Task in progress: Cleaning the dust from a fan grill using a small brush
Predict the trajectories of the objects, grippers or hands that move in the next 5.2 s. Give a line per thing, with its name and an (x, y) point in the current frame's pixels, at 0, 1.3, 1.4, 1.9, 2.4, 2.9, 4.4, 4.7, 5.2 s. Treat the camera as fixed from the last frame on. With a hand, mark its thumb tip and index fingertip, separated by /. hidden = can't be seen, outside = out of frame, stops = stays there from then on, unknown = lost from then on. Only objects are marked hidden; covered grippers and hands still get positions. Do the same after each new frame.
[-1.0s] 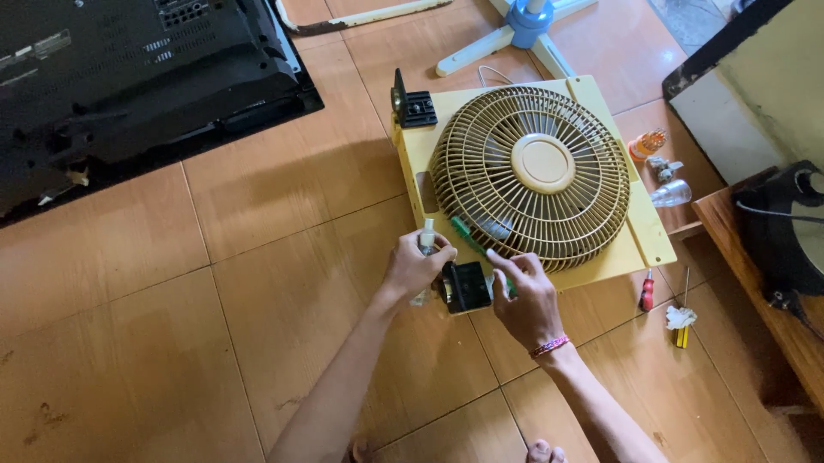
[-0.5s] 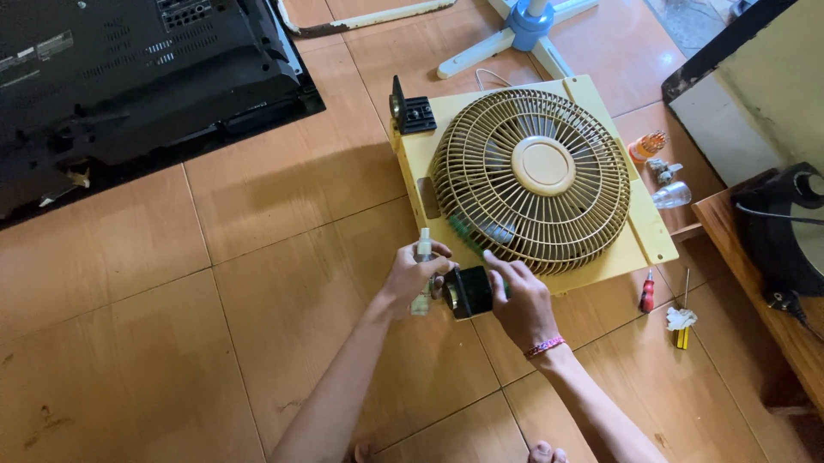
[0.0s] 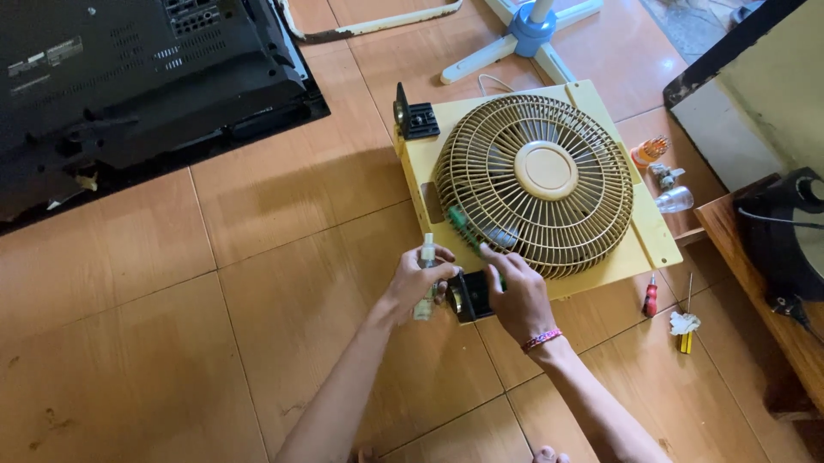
green toothbrush: (476, 240) (462, 218) (466, 208) (451, 212) (491, 193) (512, 232) (608, 262) (578, 248) (597, 226)
small clear spray bottle: (425, 277) (426, 281) (425, 282) (429, 284) (428, 282) (417, 267) (505, 255) stops
left hand: (455, 270)/(453, 261) (462, 279)/(455, 264) (462, 281)/(456, 265) (464, 285)/(457, 271) (463, 282)/(456, 265) (455, 273)/(442, 251) (503, 270)/(517, 241) stops
right hand: (486, 267)/(477, 247) (469, 237)/(465, 223) (474, 224)/(468, 212) (458, 226)/(454, 217) (496, 216)/(493, 197) (518, 252)/(515, 232) (621, 276)/(614, 264) (588, 262)/(583, 251) (607, 241)/(604, 228)

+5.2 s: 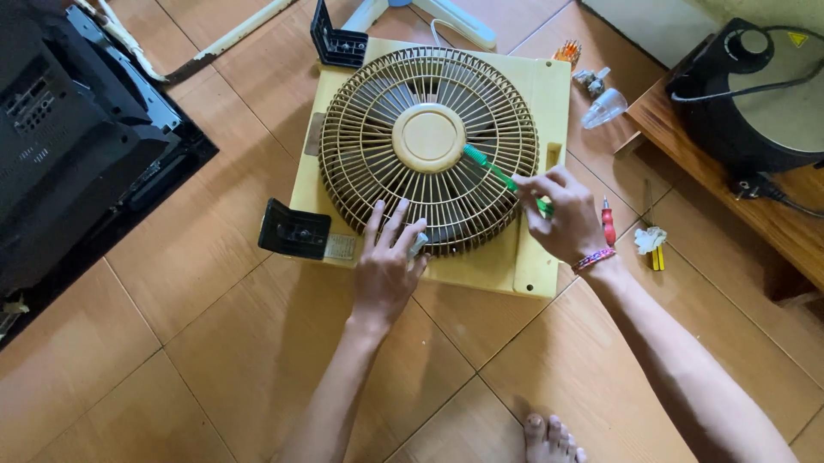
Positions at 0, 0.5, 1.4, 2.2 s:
green toothbrush: (506, 180) (489, 169) (485, 200) (469, 216)
right hand: (521, 192)/(512, 181) (502, 181)/(495, 170) (495, 215)/(489, 203) (485, 228)/(477, 221)

